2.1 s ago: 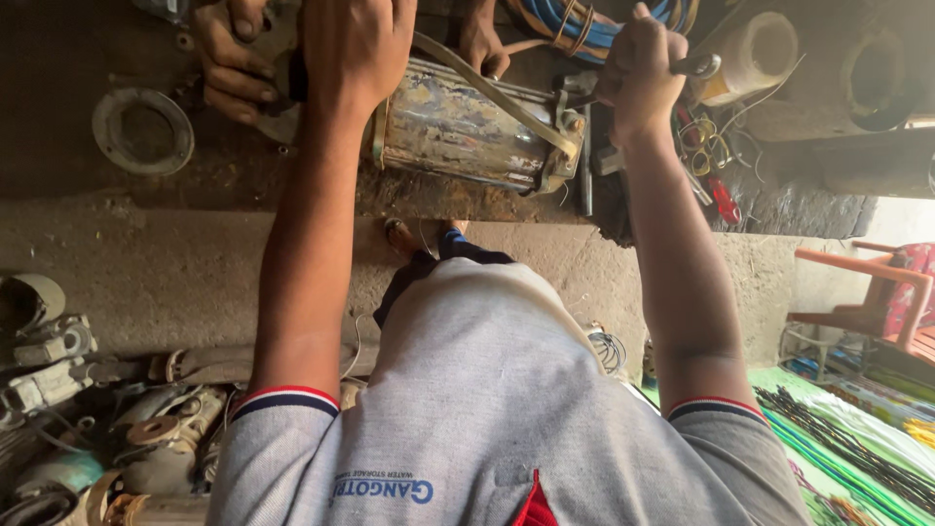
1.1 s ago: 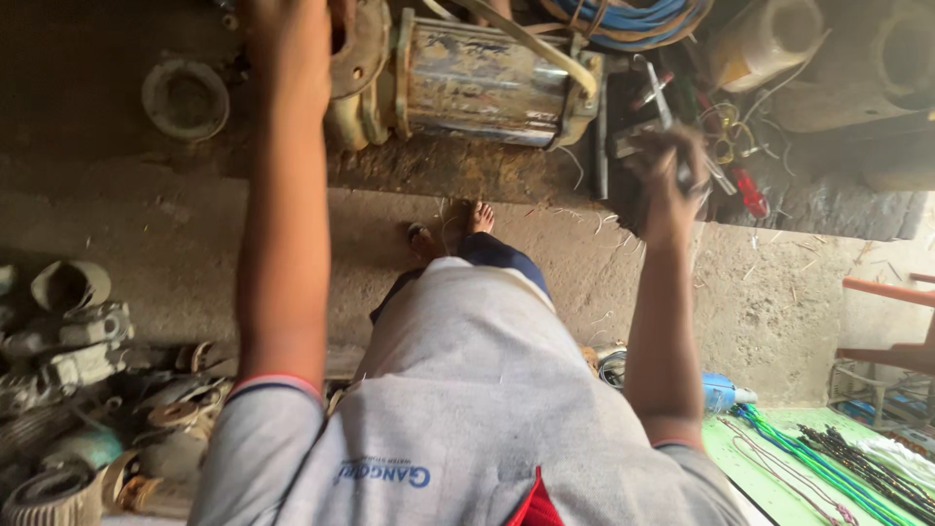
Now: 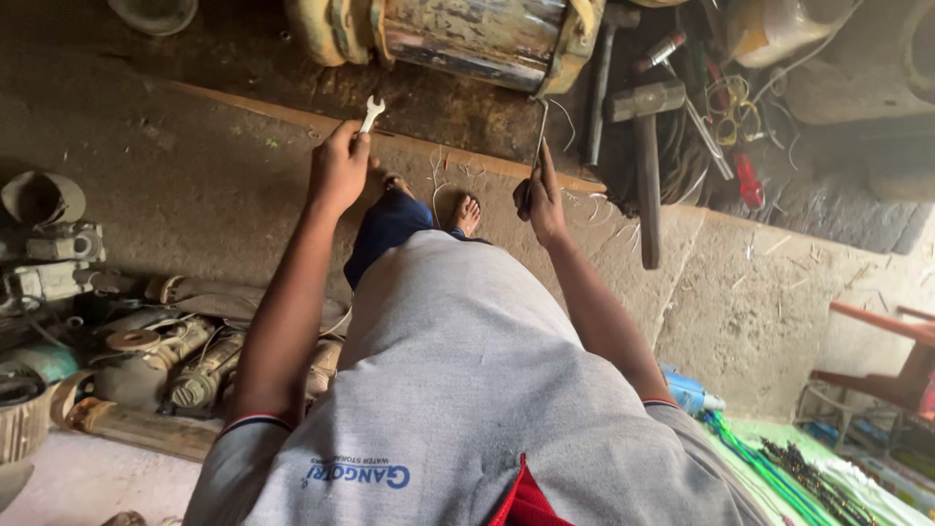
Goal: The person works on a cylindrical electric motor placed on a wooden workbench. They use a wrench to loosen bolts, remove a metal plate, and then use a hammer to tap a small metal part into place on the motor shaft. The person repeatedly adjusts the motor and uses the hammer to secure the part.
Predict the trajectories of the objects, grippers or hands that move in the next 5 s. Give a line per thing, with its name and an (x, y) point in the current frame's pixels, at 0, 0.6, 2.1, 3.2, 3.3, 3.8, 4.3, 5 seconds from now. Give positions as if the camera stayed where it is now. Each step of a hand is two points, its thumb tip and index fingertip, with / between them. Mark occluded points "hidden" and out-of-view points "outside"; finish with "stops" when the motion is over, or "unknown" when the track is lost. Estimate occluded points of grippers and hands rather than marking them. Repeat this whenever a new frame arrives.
small open-ended wrench: (368, 123) (377, 81) (381, 82) (431, 101) (470, 93) hidden hidden (420, 122)
long steel spanner: (539, 146) (533, 150) (536, 158) (545, 149) (544, 141) (542, 139) (540, 135) (511, 150)
left hand: (367, 132)/(367, 127) (367, 95)/(365, 76) (388, 94)/(379, 94) (415, 109)/(419, 81) (453, 95)/(448, 81) (461, 41)/(466, 33) (421, 129)/(437, 97) (387, 127)/(400, 106)
right hand: (539, 166)/(543, 136) (512, 192)/(542, 151) (507, 199)/(530, 185) (528, 173)/(528, 174) (521, 172)/(524, 172) (524, 166)/(524, 172) (525, 164)/(524, 170) (480, 170)/(483, 177)

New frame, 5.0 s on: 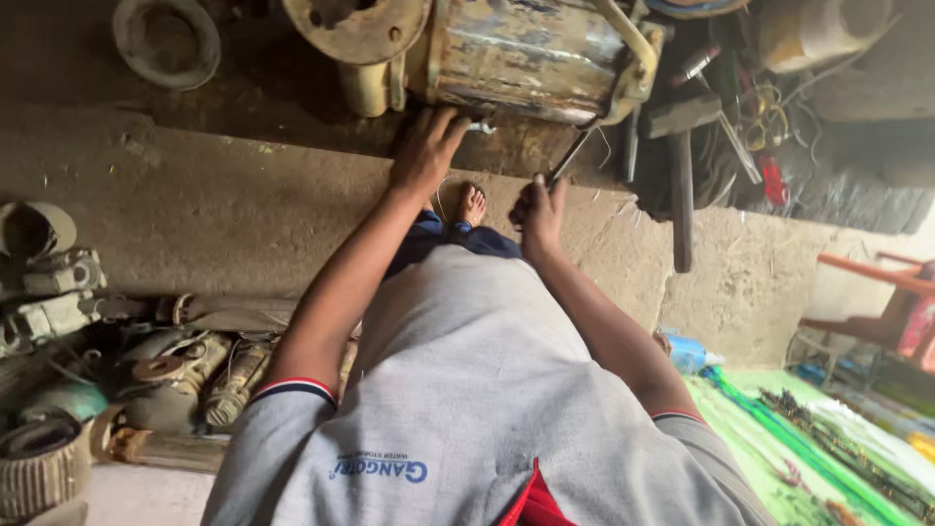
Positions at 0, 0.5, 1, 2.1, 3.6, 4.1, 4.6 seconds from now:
cylindrical pump motor: (489, 56) (489, 56) (496, 46) (481, 48) (494, 36) (463, 27) (467, 25)
left hand: (450, 138)/(464, 117) (333, 44)/(327, 21) (334, 17)/outside (317, 27)/(298, 1) outside outside outside
right hand: (536, 178)/(538, 185) (601, 158)/(624, 131) (669, 117)/(665, 108) (654, 91)/(638, 88) (611, 123)/(660, 88) (573, 74)/(637, 29) (579, 68)/(644, 24)

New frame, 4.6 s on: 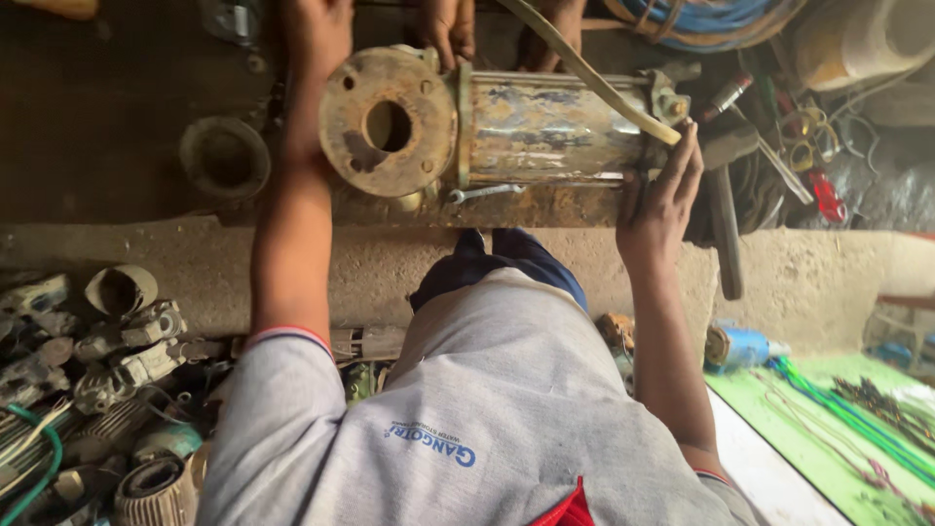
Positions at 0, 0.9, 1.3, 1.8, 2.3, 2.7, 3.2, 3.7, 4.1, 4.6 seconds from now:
cylindrical pump motor: (511, 129) (522, 121) (537, 149) (553, 161) (563, 161) (556, 159) (558, 163) (559, 155) (564, 153) (556, 156)
small metal nut: hidden (423, 214) (464, 225) hidden hidden hidden hidden hidden hidden hidden
left hand: outside (419, 236)/(416, 215) (460, 230)/(456, 220) (484, 201)/(479, 188) (473, 192)/(478, 179) (479, 188)/(482, 179) (484, 186)/(486, 183) (477, 175)/(476, 179) stops
right hand: (633, 167)/(696, 125) (638, 159)/(701, 128) (594, 195)/(605, 183) (586, 201)/(585, 196) (593, 206)/(590, 200) (596, 200)/(589, 194) (601, 200)/(592, 193) stops

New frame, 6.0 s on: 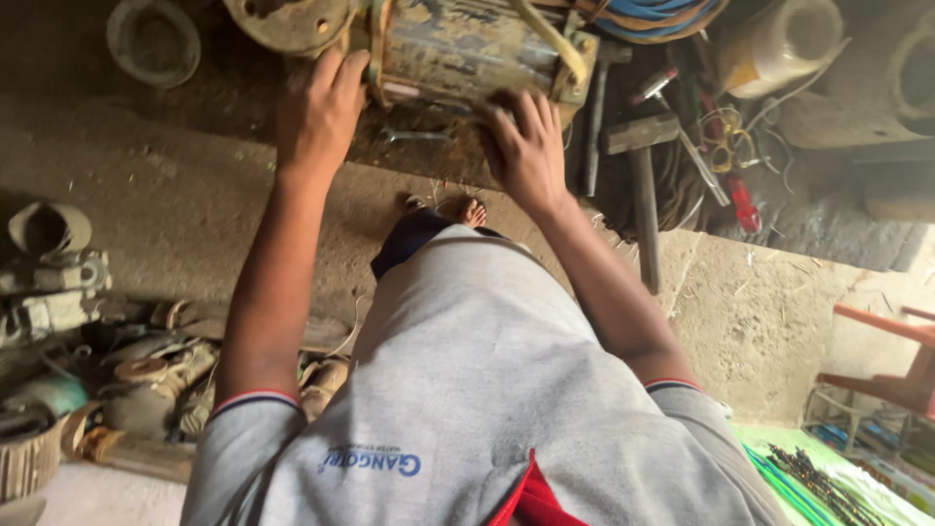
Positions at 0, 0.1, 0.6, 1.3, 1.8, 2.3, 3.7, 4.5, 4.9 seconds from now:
cylindrical pump motor: (438, 51) (438, 53) (441, 58) (458, 44) (458, 47) (451, 54) hidden (407, 62) (400, 49)
small metal-handled hammer: (595, 120) (595, 120) (604, 87) (642, 183) (651, 178) (672, 135) (605, 133) stops
left hand: (354, 82)/(357, 66) (359, 82)/(361, 70) (373, 89)/(368, 69) (386, 77)/(388, 56) (389, 77)/(388, 65) (379, 91)/(379, 75) (240, 32)/(244, 19) (234, 62)/(214, 42) (319, 77)/(320, 67)
right hand: (489, 132)/(488, 111) (514, 149)/(516, 130) (599, 114)/(612, 98) (636, 185)/(633, 171) (652, 189)/(669, 157) (649, 153)/(686, 114) (539, 155)/(557, 131) (529, 152)/(547, 134) (532, 145)/(538, 123)

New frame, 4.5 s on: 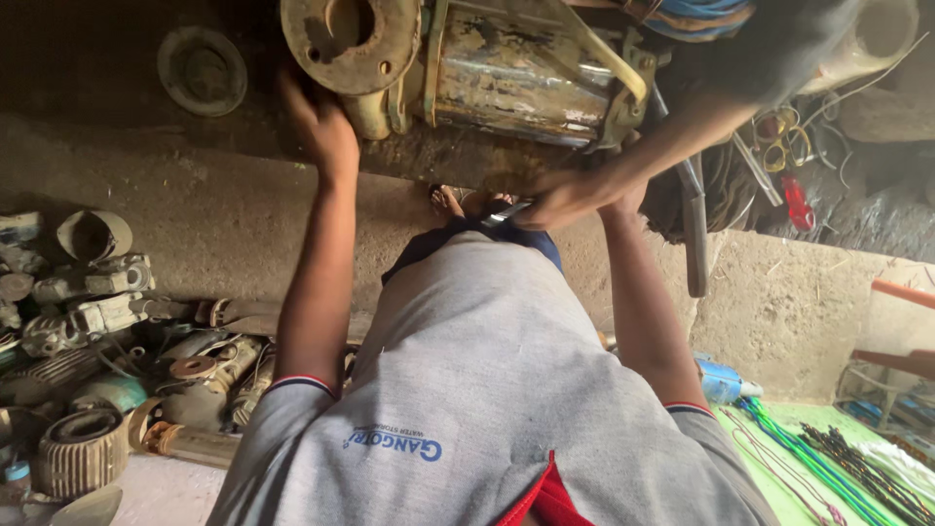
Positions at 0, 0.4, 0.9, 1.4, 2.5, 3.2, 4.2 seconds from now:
cylindrical pump motor: (485, 70) (500, 66) (512, 72) (515, 76) (513, 71) (508, 67) (510, 57)
left hand: (322, 79)/(301, 60) (422, 97)/(425, 87) (442, 100)/(436, 106) (439, 101)/(434, 114) (436, 97)/(433, 109) (440, 89)/(434, 102) (439, 85)/(434, 100)
right hand: (600, 154)/(619, 136) (629, 156)/(641, 135) (652, 156)/(651, 132) (641, 158)/(650, 137) (625, 151)/(632, 151) (619, 146)/(627, 148) (618, 146)/(626, 147)

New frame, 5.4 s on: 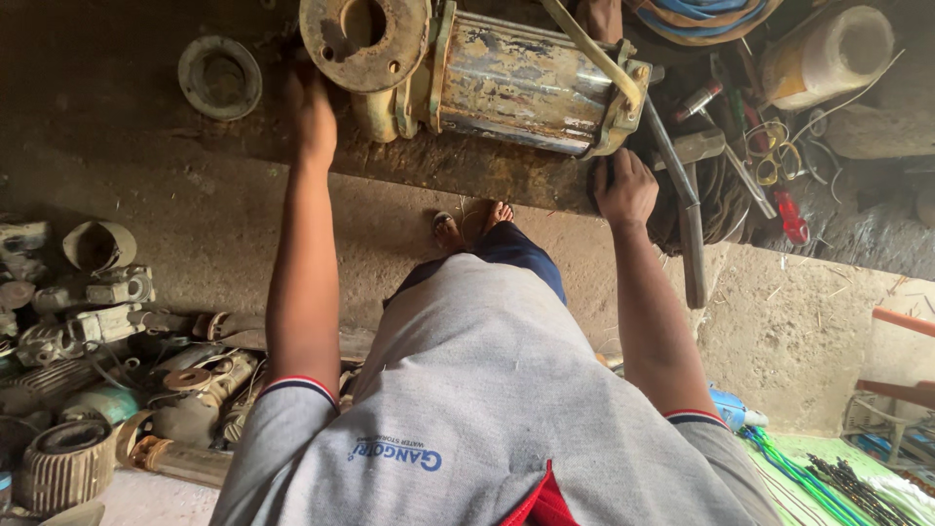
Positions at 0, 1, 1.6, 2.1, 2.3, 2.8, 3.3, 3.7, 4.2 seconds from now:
left hand: (313, 64)/(318, 45) outside outside outside outside outside outside outside outside

